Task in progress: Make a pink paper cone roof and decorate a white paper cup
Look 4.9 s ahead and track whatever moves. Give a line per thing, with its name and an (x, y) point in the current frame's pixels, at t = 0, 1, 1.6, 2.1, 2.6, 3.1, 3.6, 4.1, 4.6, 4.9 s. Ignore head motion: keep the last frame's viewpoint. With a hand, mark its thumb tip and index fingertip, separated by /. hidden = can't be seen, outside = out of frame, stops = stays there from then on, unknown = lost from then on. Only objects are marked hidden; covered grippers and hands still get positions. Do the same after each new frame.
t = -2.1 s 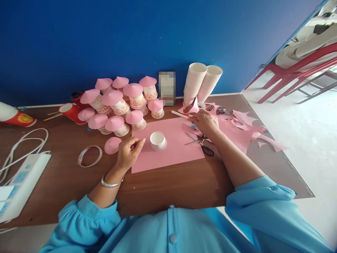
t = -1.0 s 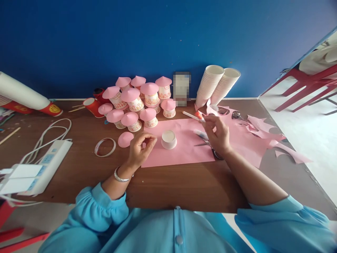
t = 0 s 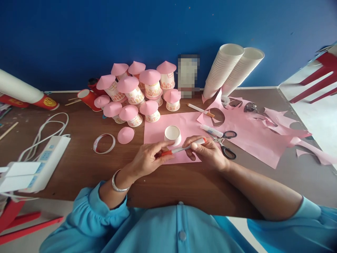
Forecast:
white paper cup: (173, 136) (176, 133) (175, 130) (170, 127) (176, 129) stops
white marker with red end: (189, 145) (186, 121) (208, 113) (208, 141) (205, 155) (203, 155) stops
red marker cap: (166, 153) (159, 139) hidden hidden hidden hidden hidden hidden hidden hidden
left hand: (173, 157)/(175, 143) (166, 143)/(164, 125) (170, 133)/(180, 131) (169, 129)/(176, 128) (173, 130)/(181, 128) (175, 131)/(183, 127) stops
right hand: (190, 146)/(183, 151) (175, 139)/(178, 122) (208, 117)/(202, 114) (198, 139)/(196, 137) (190, 147)/(187, 146) (189, 144)/(187, 145) stops

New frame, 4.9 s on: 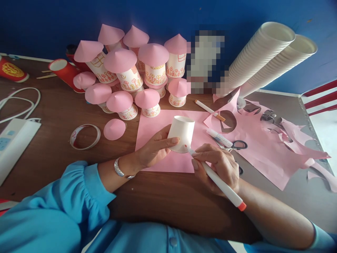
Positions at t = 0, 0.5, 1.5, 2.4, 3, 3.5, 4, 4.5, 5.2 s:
left hand: (180, 138)/(187, 130) (181, 138)/(188, 130) (182, 140)/(189, 128) (181, 138)/(189, 131) (179, 136)/(188, 133) (177, 136)/(185, 131) (177, 136)/(185, 132) (176, 134)/(186, 138) (177, 131)/(188, 133)
right hand: (196, 157)/(195, 162) (197, 158)/(194, 162) (197, 157)/(197, 162) (195, 158)/(194, 164) (197, 160)/(194, 165) (195, 161)/(192, 164) (193, 161)/(190, 166) (193, 163)/(189, 167) (194, 161)/(192, 165)

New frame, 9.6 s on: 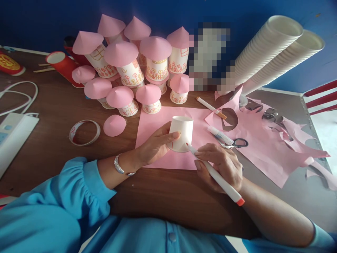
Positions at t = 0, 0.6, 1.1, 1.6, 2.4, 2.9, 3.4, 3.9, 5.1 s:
white marker with red end: (215, 175) (216, 175) (215, 175) (215, 176) (213, 175) (214, 181) (222, 180) (221, 176) (218, 178)
right hand: (198, 158)/(196, 159) (198, 158)/(196, 158) (199, 158)/(196, 159) (197, 158)/(195, 160) (197, 158)/(194, 159) (195, 160)/(193, 165) (201, 161)/(198, 165) (200, 157)/(198, 160) (200, 158)/(197, 162)

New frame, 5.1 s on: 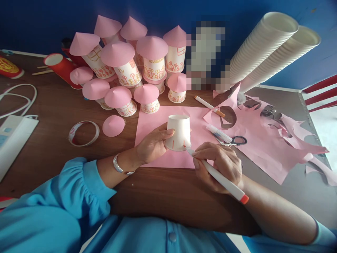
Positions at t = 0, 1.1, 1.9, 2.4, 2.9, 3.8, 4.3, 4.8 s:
left hand: (175, 128)/(187, 127) (174, 127)/(187, 128) (175, 128)/(188, 129) (174, 127)/(188, 129) (174, 131)/(186, 129) (174, 127)/(188, 131) (174, 128)/(188, 133) (175, 129)/(189, 133)
right hand: (198, 156)/(195, 160) (199, 156)/(195, 158) (198, 154)/(195, 157) (198, 157)/(196, 162) (193, 161)/(191, 168) (199, 157)/(195, 161) stops

